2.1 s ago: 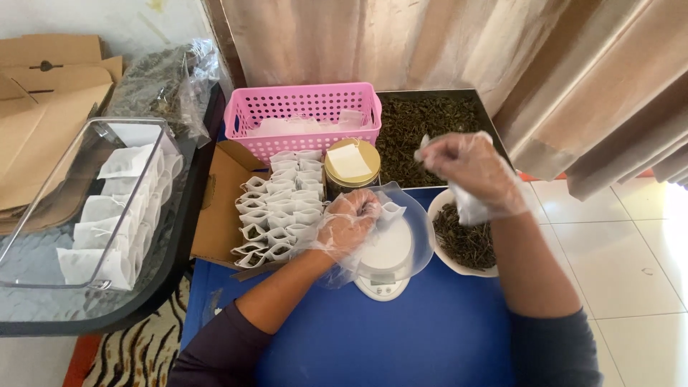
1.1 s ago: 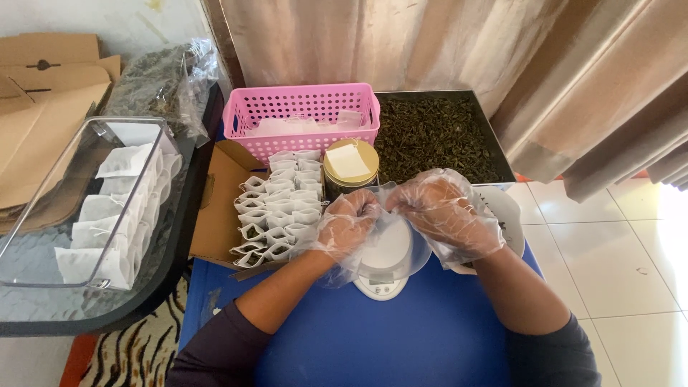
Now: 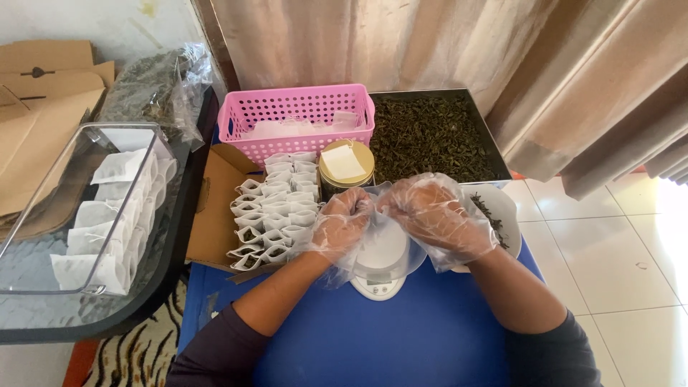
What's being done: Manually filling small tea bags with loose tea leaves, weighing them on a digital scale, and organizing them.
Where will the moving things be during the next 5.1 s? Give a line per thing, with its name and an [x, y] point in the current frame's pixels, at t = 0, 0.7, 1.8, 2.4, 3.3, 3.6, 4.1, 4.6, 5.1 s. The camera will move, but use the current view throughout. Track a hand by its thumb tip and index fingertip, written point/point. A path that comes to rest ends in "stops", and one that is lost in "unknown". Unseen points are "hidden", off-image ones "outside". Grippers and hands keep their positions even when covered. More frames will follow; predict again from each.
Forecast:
pinch of tea leaves: hidden hidden hidden hidden hidden hidden hidden [428, 155] [382, 203]
right hand: [400, 205]/[396, 205] [387, 219]/[389, 215] [460, 136]/[469, 131] [420, 134]/[419, 136] [425, 168]/[416, 167] [467, 140]/[466, 138] [442, 155]/[445, 154] [427, 154]/[424, 149] [383, 196]/[379, 194]

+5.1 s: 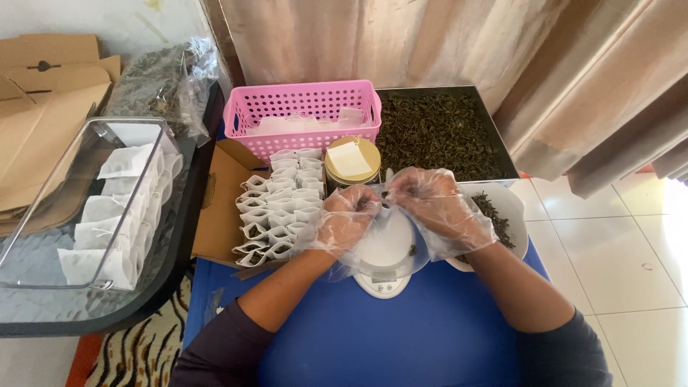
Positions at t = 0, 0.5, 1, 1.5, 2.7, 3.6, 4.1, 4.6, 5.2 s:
white tea bag with leaves: [384, 211] [384, 212] [382, 211] [380, 207] [408, 196] [386, 226] stops
left hand: [373, 207]/[378, 202] [373, 205]/[378, 203] [374, 207]/[379, 204] [370, 201]/[374, 200] [424, 286]/[432, 284] [423, 363]/[436, 362] outside [430, 380]/[442, 378] [431, 383]/[439, 379]
right hand: [388, 194]/[384, 192] [407, 199]/[394, 197] [390, 221]/[386, 213] [394, 236]/[400, 240] [426, 182]/[420, 188] [425, 186]/[429, 178] [445, 178]/[437, 189] [426, 183]/[436, 195] [424, 185]/[432, 198]

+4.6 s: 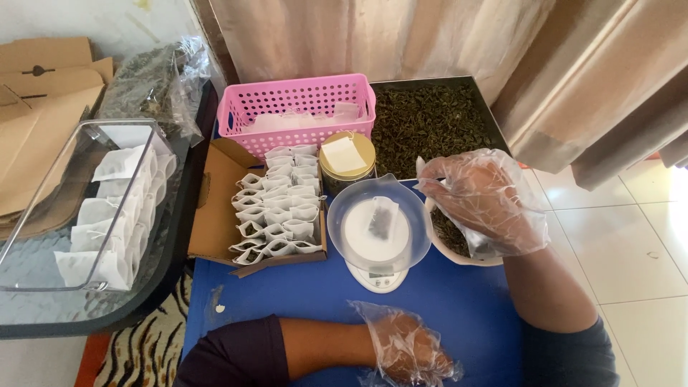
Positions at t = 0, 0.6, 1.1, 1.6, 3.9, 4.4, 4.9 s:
left hand: [431, 370]/[443, 369] [431, 374]/[440, 370] [428, 374]/[441, 368] [436, 379]/[450, 371] [408, 374]/[425, 380] [404, 372]/[420, 383] [398, 367]/[413, 382]
right hand: [420, 174]/[431, 186] [418, 176]/[427, 189] [418, 190]/[413, 181] [372, 201]/[391, 216] [257, 115]/[249, 135] [272, 139]/[278, 138] [275, 136]/[286, 138]

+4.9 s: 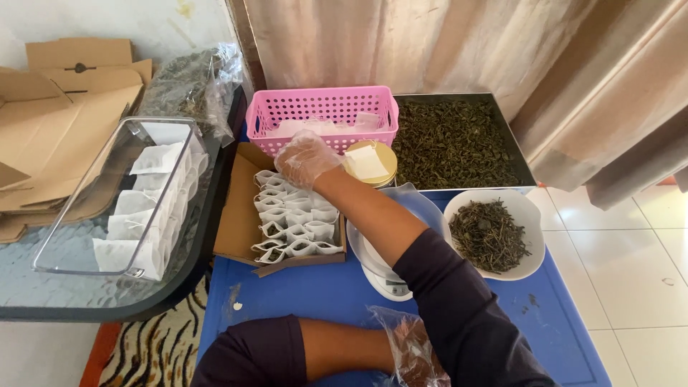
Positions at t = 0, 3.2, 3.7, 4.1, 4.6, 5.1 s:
left hand: [407, 385]/outside [339, 292]/[353, 258] [341, 287]/[354, 265] [346, 285]/[354, 268] [341, 287]/[354, 266] [360, 380]/[355, 372]
right hand: [297, 145]/[307, 147] [322, 186]/[291, 188] [287, 152]/[296, 152] [291, 159]/[298, 171] [291, 153]/[291, 152] [386, 152]/[377, 129]

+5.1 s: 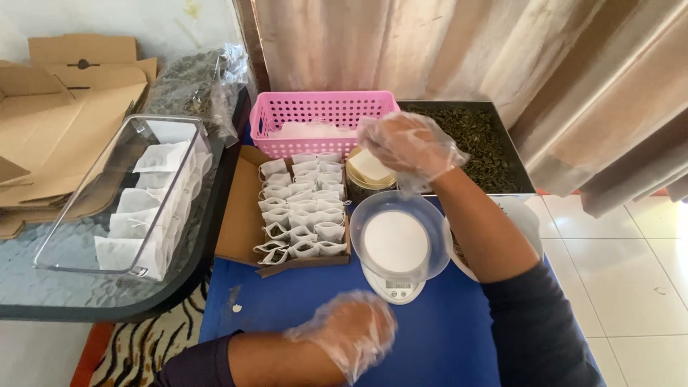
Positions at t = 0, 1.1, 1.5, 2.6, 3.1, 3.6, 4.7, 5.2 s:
empty white tea bag: [369, 166] [369, 166] [369, 166] hidden [365, 173] [390, 191] [385, 173] [381, 177]
left hand: [362, 376]/[357, 369] [400, 362]/[389, 370] [400, 371]/[398, 368] [401, 368]/[400, 368] [396, 369]/[393, 366] [406, 319]/[416, 329] [369, 188]/[367, 185] [381, 186]/[377, 188]
right hand: [390, 153]/[382, 130] [289, 143]/[291, 144] [282, 177]/[305, 176] [329, 154]/[325, 135] [410, 133]/[402, 148] [413, 217]/[390, 192] [418, 167]/[405, 162] [389, 192]/[381, 191]

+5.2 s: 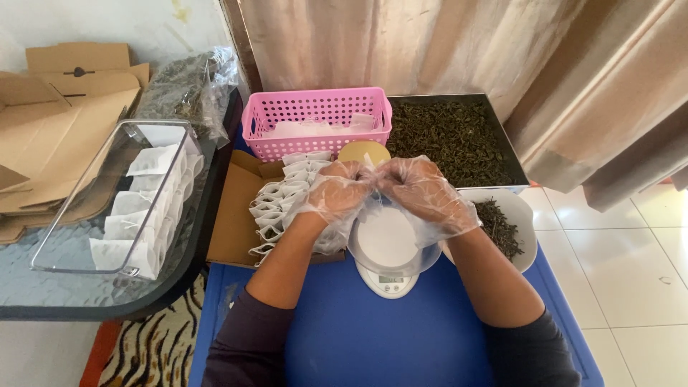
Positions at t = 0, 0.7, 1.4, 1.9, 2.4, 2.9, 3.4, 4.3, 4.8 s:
empty white tea bag: [372, 172] [377, 177] [378, 181] [372, 187] [378, 186] [379, 188] [380, 190] stops
left hand: [372, 181]/[369, 183] [377, 188]/[375, 188] [370, 182]/[369, 183] [365, 190]/[363, 194] [371, 185]/[367, 189] [377, 188]/[380, 188] [376, 187]/[378, 184] [371, 193]/[370, 194] [369, 195]/[372, 198]
right hand: [378, 186]/[371, 186] [378, 187]/[378, 189] [379, 185]/[376, 188] [384, 185]/[364, 177] [386, 188]/[377, 191] [383, 194]/[373, 196] [379, 195]/[372, 198] [461, 179]/[471, 150] [448, 138]/[445, 128]

